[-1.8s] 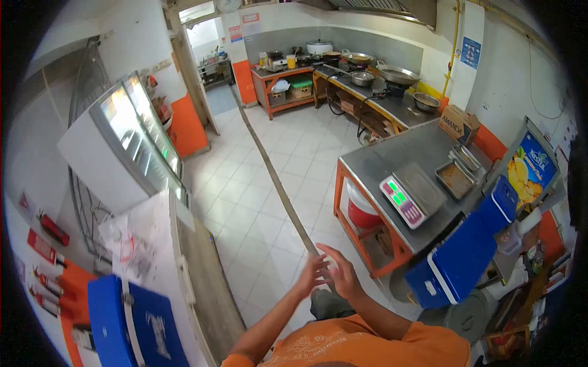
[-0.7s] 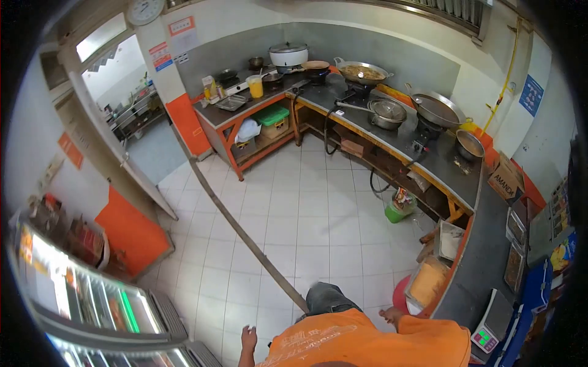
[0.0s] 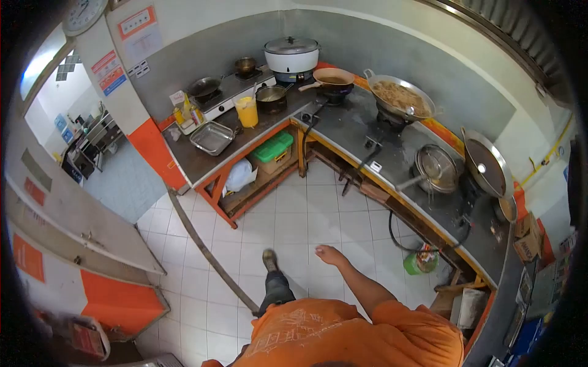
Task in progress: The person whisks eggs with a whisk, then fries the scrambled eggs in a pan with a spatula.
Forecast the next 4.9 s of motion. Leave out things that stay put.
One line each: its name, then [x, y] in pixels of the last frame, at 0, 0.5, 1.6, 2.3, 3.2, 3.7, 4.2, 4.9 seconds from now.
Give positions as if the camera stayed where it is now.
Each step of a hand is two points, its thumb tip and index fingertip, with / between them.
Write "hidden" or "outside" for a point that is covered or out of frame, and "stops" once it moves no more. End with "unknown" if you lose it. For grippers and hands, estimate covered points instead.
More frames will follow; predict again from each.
clear plastic measuring jug: [246, 110] [246, 110] [245, 110] [243, 117] [241, 125] [243, 124] [249, 108] [271, 74]
lilac-handled spatula: hidden [246, 95] [246, 95] [246, 95] [246, 95] [246, 95] [248, 95] [272, 50]
left hand: [249, 322]/[251, 326] [232, 163]/[232, 167] [228, 106]/[231, 109] [230, 108]/[234, 113] [227, 118]/[228, 121] [238, 121]/[232, 119] [233, 102]/[235, 103] [254, 69]/[254, 69]
right hand: [316, 252]/[317, 249] [323, 200]/[323, 200] [253, 102]/[256, 101] [266, 113]/[269, 115] [307, 118]/[302, 120] [291, 110]/[285, 114] [246, 84]/[246, 84] [279, 36]/[276, 37]

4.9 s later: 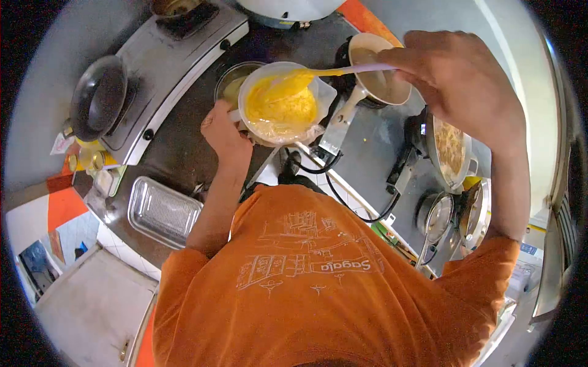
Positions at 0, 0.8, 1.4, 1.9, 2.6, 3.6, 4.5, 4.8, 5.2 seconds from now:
clear plastic measuring jug: [280, 104] [357, 63] [361, 54] [370, 55] [365, 56] [363, 55] [377, 50] [375, 44] [380, 39]
lilac-handled spatula: [326, 72] [448, 52] [441, 56] [437, 59] [427, 78] [417, 84] stops
left hand: [228, 102]/[232, 109] [319, 36]/[320, 44] [327, 23]/[329, 30] [353, 20]/[354, 28] [377, 23]/[364, 32] [396, 33]/[380, 30] [414, 41]/[400, 33] [412, 45]/[400, 37] [417, 49]/[405, 42]
right hand: [411, 71]/[391, 57] [492, 97]/[489, 85] [477, 100]/[474, 90] [466, 102]/[464, 92] [450, 113]/[448, 104] [435, 116]/[433, 108] [432, 114]/[431, 110] stops

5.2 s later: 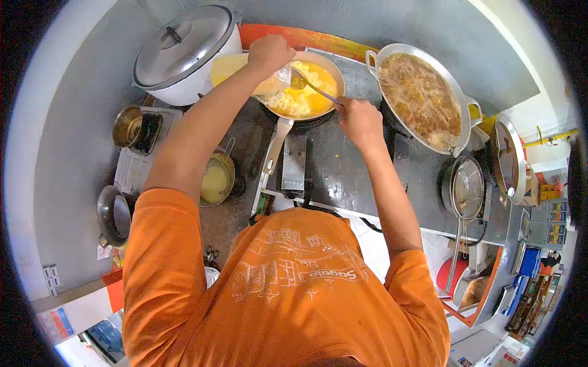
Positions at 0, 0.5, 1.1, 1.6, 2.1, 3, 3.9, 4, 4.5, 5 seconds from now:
clear plastic measuring jug: [250, 73] [253, 61] [259, 44] [262, 32] [253, 24] [182, 119] [170, 232] [173, 230] [183, 232] [183, 234]
lilac-handled spatula: [315, 87] [321, 88] [321, 87] [321, 88] [325, 86] [310, 89] [308, 78] [310, 81] [310, 61] [313, 73]
left hand: [290, 50]/[278, 52] [303, 56]/[291, 57] [300, 64]/[288, 63] [293, 59]/[281, 57] [279, 27]/[262, 30] [142, 143]/[147, 135] [164, 256]/[170, 257] [166, 256]/[173, 255] [181, 252]/[177, 254] [182, 265]/[184, 258]
right hand: [344, 109]/[343, 106] [347, 112]/[350, 110] [352, 112]/[353, 109] [357, 115]/[357, 112] [359, 113]/[361, 110] [343, 90]/[343, 90] [340, 72]/[338, 70] [339, 75]/[337, 72] [340, 58]/[335, 56] [348, 67]/[346, 66]

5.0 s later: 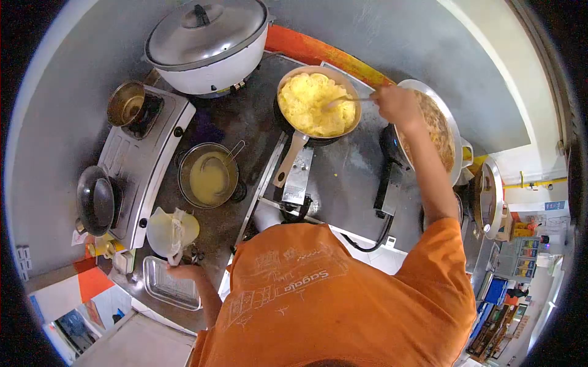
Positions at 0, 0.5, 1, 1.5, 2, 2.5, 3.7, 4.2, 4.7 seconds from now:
lilac-handled spatula: [347, 99] [341, 122] [342, 122] [317, 61] [330, 81] [342, 120] [346, 94] [341, 115] [327, 91]
left hand: [168, 266]/[170, 259] [222, 246]/[226, 247] [223, 241]/[227, 243] [221, 251]/[226, 253] [226, 251]/[229, 252] [225, 237]/[227, 237] [221, 237]/[225, 238] [223, 232]/[226, 232] [223, 233]/[226, 234]
right hand: [382, 102]/[380, 100] [378, 129]/[369, 123] [378, 128]/[373, 123] [338, 45]/[339, 44] [348, 74]/[349, 71] [380, 123]/[376, 122] [385, 100]/[384, 98] [368, 131]/[364, 127] [347, 101]/[346, 100]

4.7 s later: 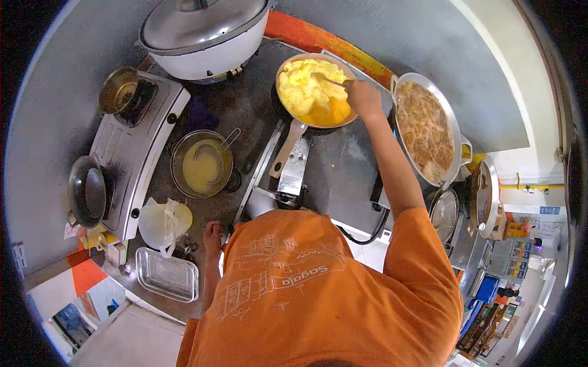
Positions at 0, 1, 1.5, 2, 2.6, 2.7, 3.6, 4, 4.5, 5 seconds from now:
lilac-handled spatula: [329, 80] [330, 110] [325, 85] [351, 61] [323, 59] [324, 60] [337, 110] [327, 111] [331, 89] [343, 122]
left hand: [216, 224]/[220, 224] [218, 223]/[221, 223] [267, 187]/[265, 178] [293, 147]/[291, 158] [289, 142]/[287, 157] [288, 141]/[287, 158] [293, 144]/[291, 158] [293, 144]/[293, 158] [284, 163]/[279, 152] [337, 140]/[339, 137]
right hand: [349, 91]/[348, 89] [355, 130]/[357, 132] [346, 96]/[344, 95] [377, 63]/[378, 62] [338, 47]/[341, 43] [340, 46]/[342, 44] [377, 134]/[366, 123] [347, 135]/[346, 135] [352, 100]/[349, 96] [378, 188]/[380, 178]

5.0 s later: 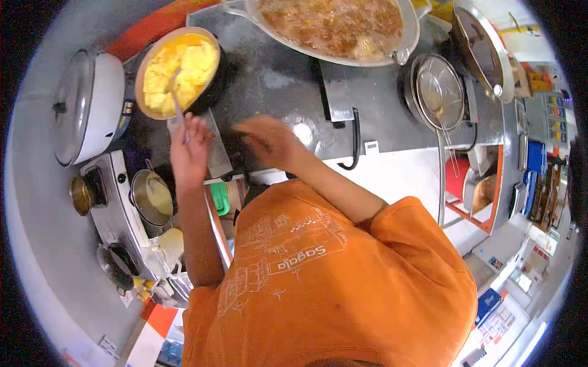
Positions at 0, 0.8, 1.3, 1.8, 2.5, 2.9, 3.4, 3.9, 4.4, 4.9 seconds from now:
lilac-handled spatula: [176, 101] [168, 115] [170, 122] [173, 72] [158, 78] [139, 58] [203, 30] [166, 48] [148, 94] [177, 101]
beige frying pan: [178, 73] [178, 73] [178, 73] [173, 74] [168, 78] [162, 81] stops
left hand: [181, 123]/[190, 113] [178, 142]/[190, 136] [209, 150]/[216, 157] [172, 160]/[167, 151] [173, 163]/[185, 158] [177, 193]/[196, 187] [171, 211]/[188, 203] [173, 220]/[188, 211] [179, 204]/[195, 200] [187, 200]/[200, 198]
right hand: [253, 139]/[241, 129] [344, 125]/[334, 127] [183, 137]/[194, 130] [199, 42]/[194, 41] [174, 62]/[178, 59] [144, 35]/[152, 26] [212, 9]/[217, 0] [171, 36]/[176, 31] [165, 78]/[171, 72] [206, 100]/[210, 93]

